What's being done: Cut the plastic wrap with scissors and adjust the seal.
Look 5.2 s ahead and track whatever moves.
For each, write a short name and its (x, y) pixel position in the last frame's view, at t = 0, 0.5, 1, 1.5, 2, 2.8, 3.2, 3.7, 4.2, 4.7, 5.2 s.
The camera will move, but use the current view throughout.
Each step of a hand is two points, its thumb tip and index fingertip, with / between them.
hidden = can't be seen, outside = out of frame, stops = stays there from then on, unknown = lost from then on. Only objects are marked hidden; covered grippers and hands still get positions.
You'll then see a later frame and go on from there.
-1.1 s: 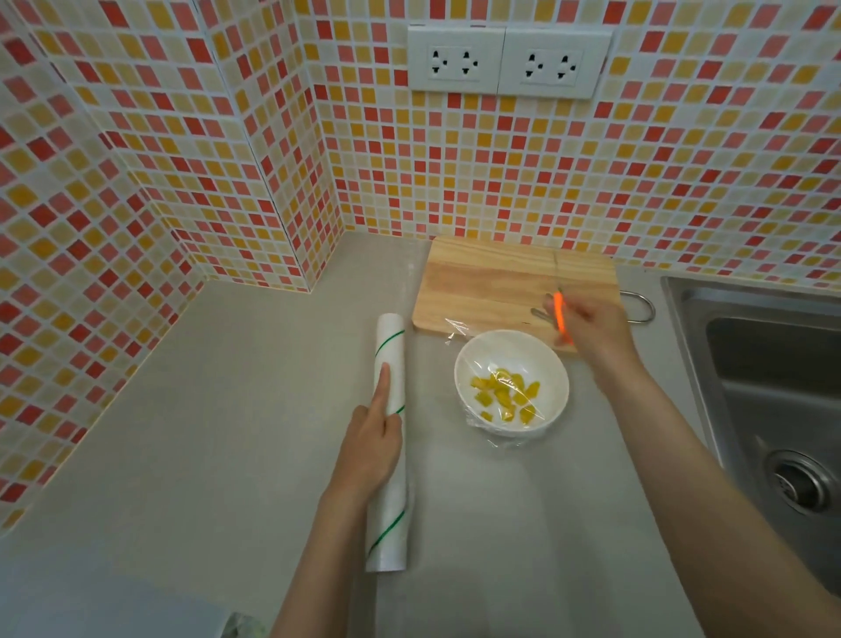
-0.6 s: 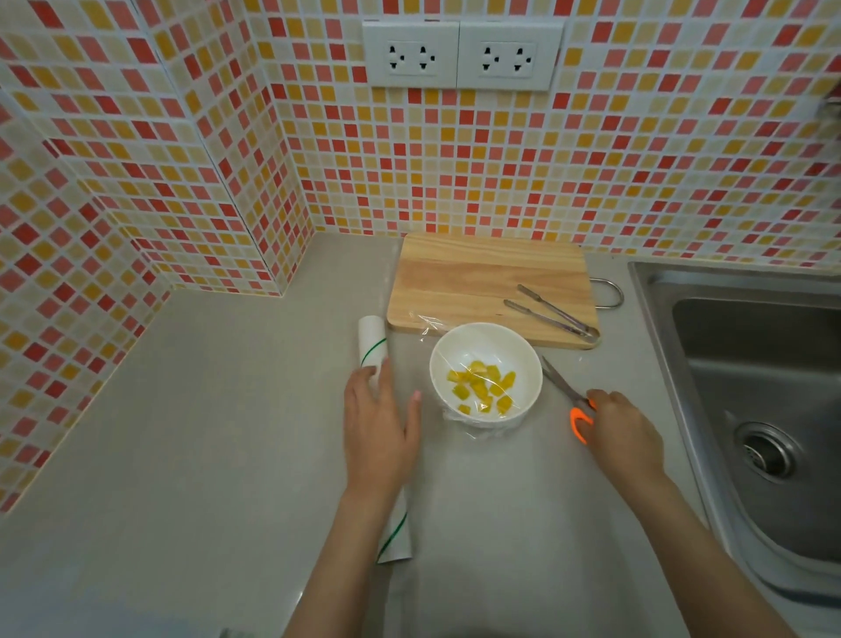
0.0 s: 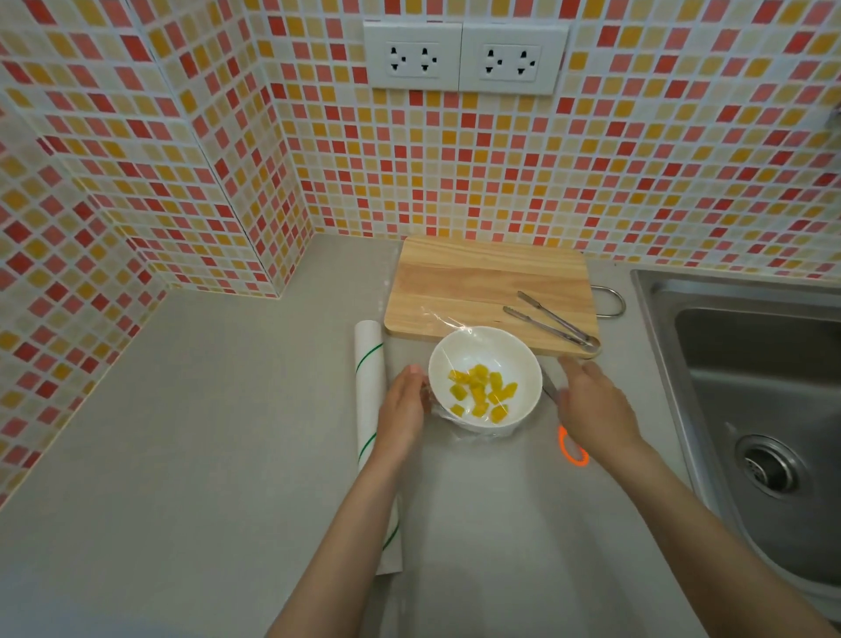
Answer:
white bowl of yellow fruit pieces: (485, 378) (485, 378) (485, 378) (491, 391) (486, 401) (485, 400) (489, 401) (486, 410) (487, 406) (491, 408) (488, 399)
clear plastic wrap sheet: (480, 375) (483, 390) (488, 392) (488, 394) (486, 398) (485, 399) (489, 400) (486, 409) (487, 403) (491, 406) (488, 396)
left hand: (416, 368)/(438, 383) (439, 335)/(428, 370) (429, 334)/(424, 367) (447, 344)/(437, 363) (422, 326)/(436, 328) (430, 337)/(467, 345) (431, 371)/(448, 360) (416, 353)/(434, 350) (424, 395)/(441, 378) (437, 364)/(459, 351) (430, 369)/(452, 349)
right hand: (569, 389)/(563, 365) (537, 362)/(542, 357) (508, 327)/(514, 348) (510, 337)/(517, 361) (538, 320)/(524, 315) (551, 337)/(495, 345) (564, 388)/(543, 371) (581, 392)/(571, 370) (574, 377)/(545, 361) (553, 378)/(541, 359) (545, 366)/(518, 349)

